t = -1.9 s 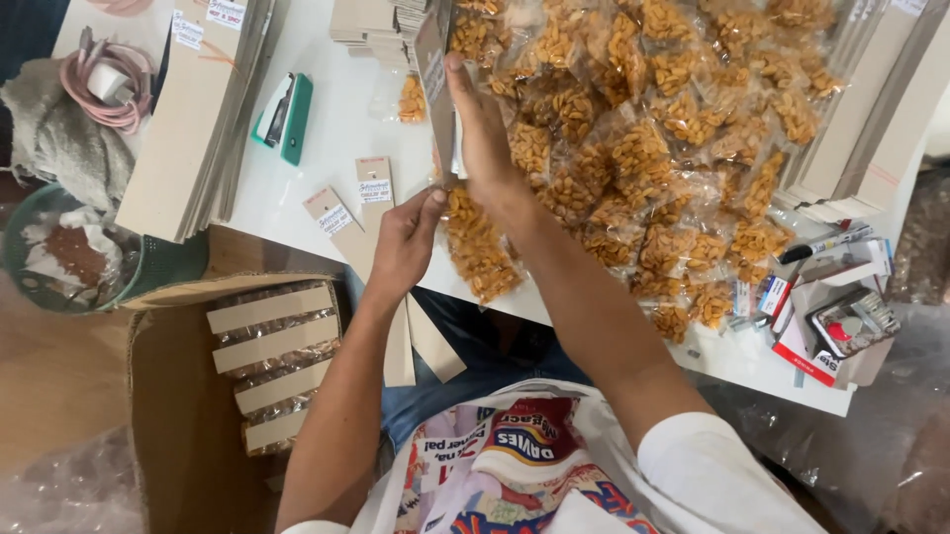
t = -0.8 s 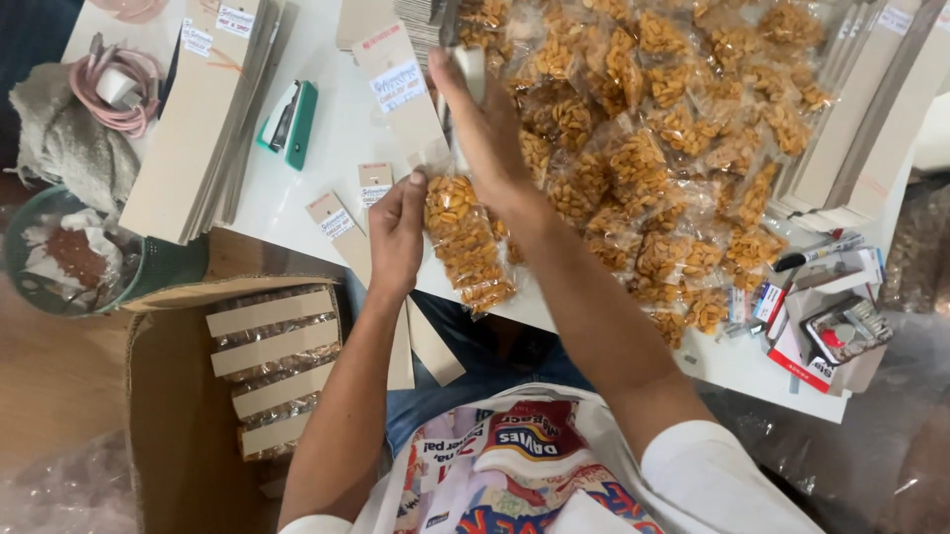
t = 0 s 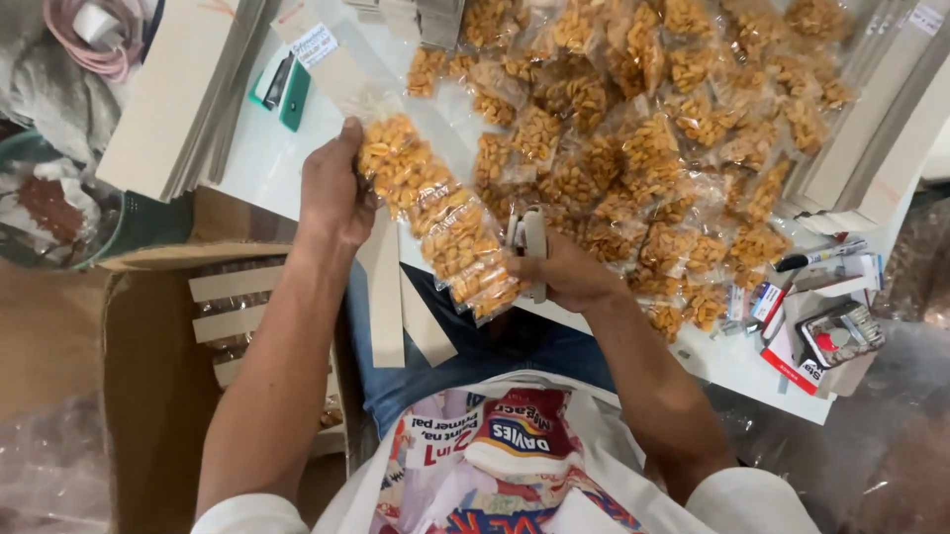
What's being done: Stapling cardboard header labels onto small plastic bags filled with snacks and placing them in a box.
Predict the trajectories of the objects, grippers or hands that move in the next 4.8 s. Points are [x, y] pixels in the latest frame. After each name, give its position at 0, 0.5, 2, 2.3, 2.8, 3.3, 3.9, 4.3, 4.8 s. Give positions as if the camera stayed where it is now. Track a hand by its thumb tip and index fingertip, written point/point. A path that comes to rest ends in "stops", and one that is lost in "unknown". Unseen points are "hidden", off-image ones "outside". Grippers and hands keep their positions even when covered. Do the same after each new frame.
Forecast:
white stapler: [531, 249] [515, 220] [495, 77] [486, 84] [546, 37] [492, 47] [471, 74] [484, 120] [481, 196]
labeled cardboard strip with snack bags: [398, 163] [405, 156] [462, 144] [474, 163] [439, 158] [462, 166] [465, 177] [353, 205] [110, 385]
small clear snack bag: hidden hidden [475, 158] [477, 187] [442, 151] hidden hidden hidden hidden
small clear snack bag: hidden hidden hidden hidden [489, 65] [462, 137] [465, 160] [371, 219] [143, 380]
left hand: [353, 119]/[371, 145] [370, 132]/[389, 154] [432, 129]/[447, 166] [453, 154]/[457, 190] [400, 122]/[398, 107] [402, 116]/[452, 98] [433, 139]/[474, 154] [304, 194]/[319, 248] [90, 411]/[132, 409]
right hand: [503, 265]/[505, 247] [485, 222]/[491, 221] [467, 84]/[475, 81] [503, 8]/[455, 45] [526, 46]/[521, 54] [471, 85]/[466, 80] outside/[451, 42] [451, 127]/[474, 130] [478, 183]/[475, 182]

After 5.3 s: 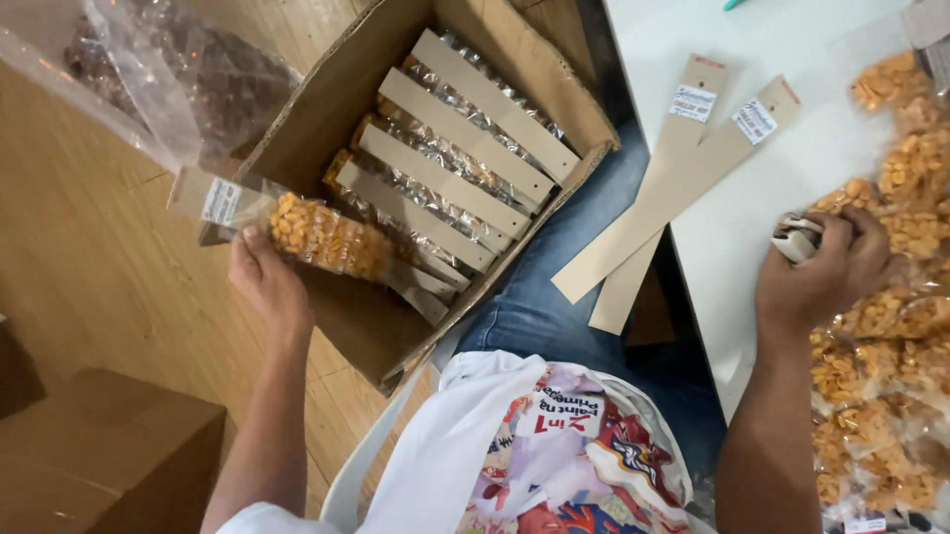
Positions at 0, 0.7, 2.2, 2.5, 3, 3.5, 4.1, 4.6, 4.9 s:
white stapler: [797, 237] [878, 280] [927, 271] [813, 198] outside outside outside outside outside
long labeled cardboard strip: [675, 190] [675, 190] [788, 9] outside outside outside outside outside outside
small clear snack bag: hidden hidden [816, 255] [776, 227] [874, 253] outside outside [935, 240] [815, 229]
left hand: [245, 230]/[272, 233] [526, 258]/[537, 235] [690, 218]/[697, 167] [734, 169]/[756, 129] outside/[949, 206] outside outside outside [840, 207]/[855, 197]
right hand: [816, 218]/[809, 224] [861, 270]/[904, 253] [896, 269]/outside [786, 221]/[846, 202] [929, 242]/outside outside outside outside [928, 203]/[918, 160]

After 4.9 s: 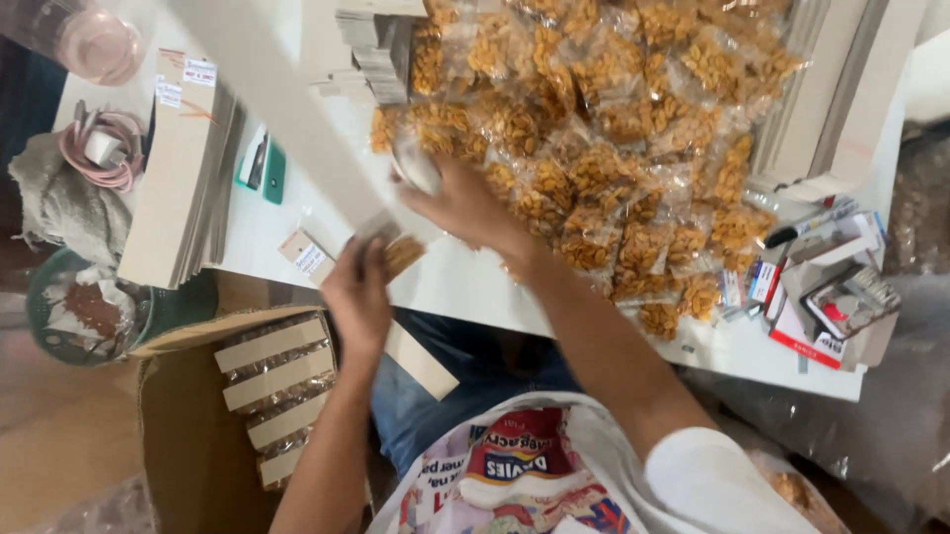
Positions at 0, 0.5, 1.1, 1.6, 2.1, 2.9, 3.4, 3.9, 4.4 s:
white stapler: [416, 166] [468, 150] [402, 142] [360, 167] [368, 186] [305, 158] [411, 159] [402, 183] [366, 162]
long labeled cardboard strip: [287, 104] [262, 108] [309, 102] [269, 126] [252, 130] [257, 150] [272, 169] [306, 146] [327, 139]
small clear snack bag: [399, 254] [377, 244] [392, 243] [379, 263] [370, 264] [372, 270] [407, 277] stops
small clear snack bag: hidden hidden hidden hidden [361, 237] [362, 251] [389, 255] hidden hidden
small clear snack bag: hidden hidden hidden hidden hidden hidden [379, 198] [395, 247] [402, 254]
left hand: [382, 241]/[382, 228] [351, 230]/[361, 233] [366, 203]/[393, 223] [343, 249]/[360, 247] [305, 215]/[324, 209] [327, 238]/[355, 253] [346, 240]/[347, 237] [360, 220]/[383, 223] [380, 232]/[392, 257]
right hand: [409, 191]/[398, 171] [437, 183]/[440, 187] [376, 164]/[390, 151] [324, 177]/[359, 171] [341, 209]/[357, 191] [270, 145]/[319, 190] [374, 170]/[393, 156] [386, 199]/[399, 191] [337, 134]/[372, 177]

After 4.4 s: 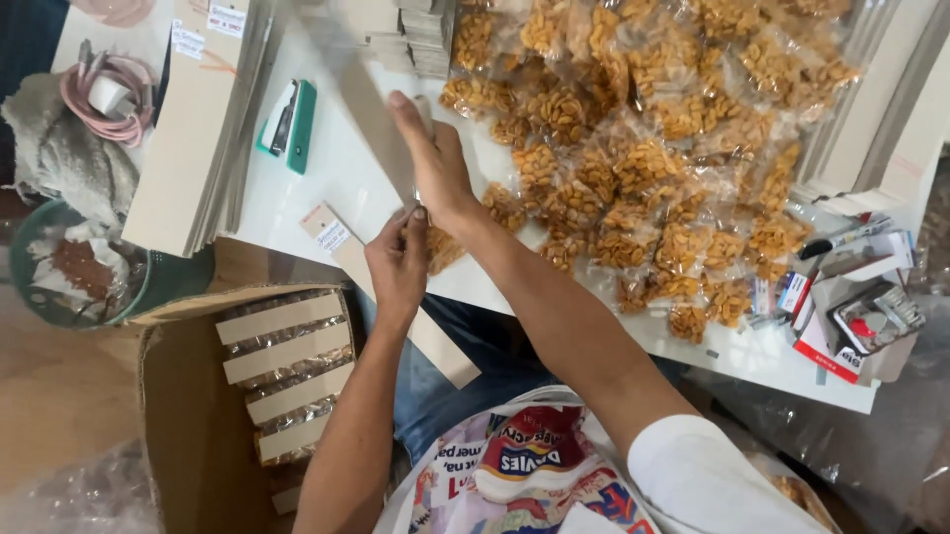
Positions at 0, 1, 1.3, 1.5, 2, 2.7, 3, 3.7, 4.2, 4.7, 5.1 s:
white stapler: [420, 136] [438, 122] [438, 114] [538, 73] [476, 146] [491, 132] [512, 152] [579, 172] [576, 173] [577, 163] [568, 157]
long labeled cardboard strip: [371, 107] [382, 113] [398, 113] [380, 133] [436, 113] [468, 130] [453, 129] [510, 150] [508, 162] [511, 154] [500, 150]
small clear snack bag: [444, 255] [458, 267] [473, 259] [477, 275] [487, 278] [511, 273] [516, 282] [563, 325] [563, 329] [571, 325] [566, 320]
small clear snack bag: hidden hidden hidden hidden [464, 205] [499, 232] [501, 234] [527, 261] [526, 266] [529, 261] [523, 254]
strip of metal staples: hidden hidden hidden hidden hidden hidden hidden hidden [792, 322] [782, 339] [821, 339]
left hand: [420, 212]/[428, 240] [410, 202]/[432, 214] [430, 199]/[428, 233] [417, 204]/[422, 201] [411, 180]/[457, 186] [477, 199]/[478, 230] [472, 192]/[463, 231] [514, 240]/[524, 240] [514, 248]/[522, 243] [518, 239]/[527, 237] [509, 237]/[517, 235]
right hand: [394, 103]/[421, 153] [393, 86]/[391, 100] [411, 81]/[443, 136] [555, 65]/[565, 50] [465, 170]/[466, 137] [491, 79]/[470, 59] [489, 188]/[531, 81] [751, 333]/[757, 327] [761, 335]/[776, 320] [770, 352]/[794, 332] [816, 353]/[832, 333]

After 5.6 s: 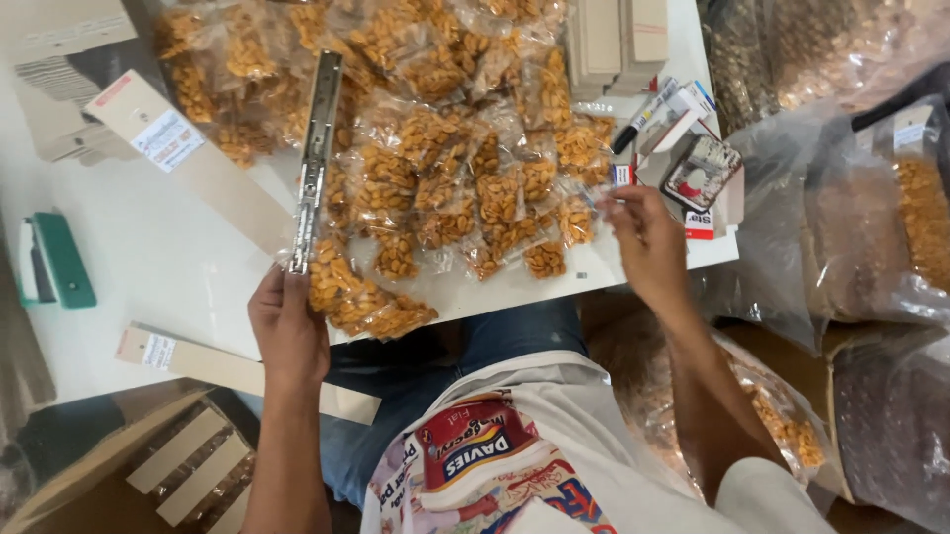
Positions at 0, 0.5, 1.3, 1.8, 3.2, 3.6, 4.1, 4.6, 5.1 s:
white stapler: [313, 163] [309, 151] [245, 205] [332, 111] [289, 176] [249, 170] [377, 167] [311, 293] [222, 162]
long labeled cardboard strip: [233, 196] [253, 196] [192, 204] [222, 195] [230, 199] [253, 206] [236, 202] [238, 211] [234, 228]
small clear snack bag: [404, 316] [382, 313] [339, 324] [350, 318] [356, 326] [363, 328] [377, 319] [362, 330] [348, 338]
small clear snack bag: [328, 277] [344, 274] [291, 268] [307, 269] hidden hidden hidden hidden hidden
small clear snack bag: hidden hidden hidden hidden [285, 254] [314, 271] [305, 252] hidden hidden
small clear snack bag: hidden hidden hidden hidden hidden hidden hidden [272, 242] [276, 261]
left hand: [300, 272]/[309, 262] [303, 266]/[320, 270] [246, 257]/[271, 289] [271, 254]/[285, 233] [191, 246]/[266, 223] [272, 251]/[302, 259] [250, 242]/[247, 227] [237, 231]/[264, 211] [215, 264]/[254, 234]
right hand: [616, 210]/[613, 192] [303, 218]/[301, 207] [292, 171]/[286, 189] [295, 124]/[295, 109] [282, 207]/[275, 180] [173, 128]/[201, 158] [397, 160]/[385, 140] [268, 267]/[279, 263] [177, 134]/[196, 170]

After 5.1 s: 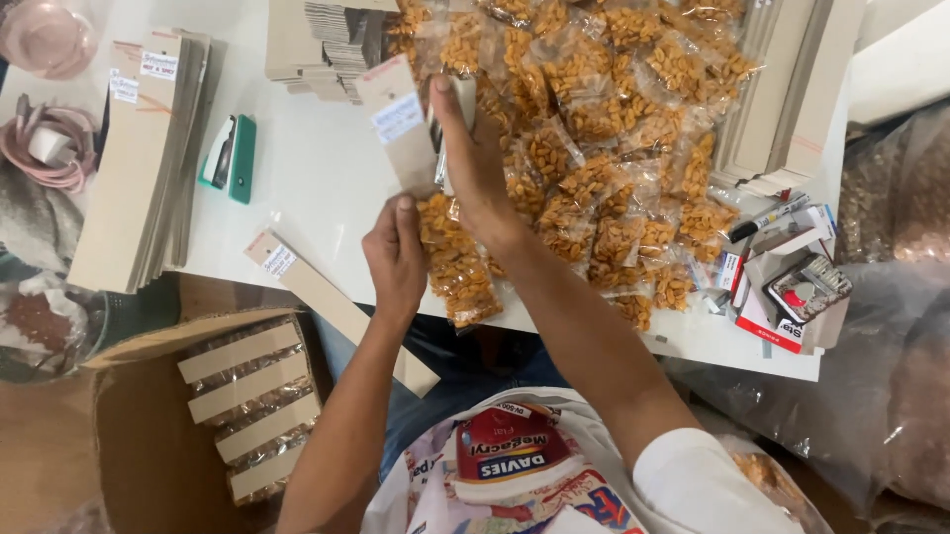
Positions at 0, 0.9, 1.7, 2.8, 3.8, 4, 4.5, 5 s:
white stapler: [453, 126] [513, 263] [481, 248] [474, 131] [519, 166] [541, 137] [455, 106] [442, 104]
long labeled cardboard strip: [426, 181] [361, 188] [377, 191] [439, 172] [418, 189] [416, 194] [433, 193] [447, 207]
small clear snack bag: [444, 220] [361, 181] [382, 190] hidden hidden hidden hidden hidden
small clear snack bag: hidden hidden hidden [442, 193] [427, 207] [426, 208] hidden hidden
small clear snack bag: hidden hidden hidden hidden hidden hidden [425, 181] [448, 207]
left hand: [404, 203]/[433, 192] [320, 167]/[341, 179] [349, 178]/[372, 182] [382, 166]/[438, 169] [395, 181]/[408, 181] [390, 180]/[394, 170] [358, 156]/[421, 155] [427, 182]/[444, 210]
right hand: [445, 93]/[422, 125] [491, 262]/[496, 271] [454, 238]/[453, 246] [446, 144]/[445, 120] [504, 178]/[529, 152] [535, 148]/[550, 128] [432, 122]/[438, 86] [431, 43]/[418, 97]

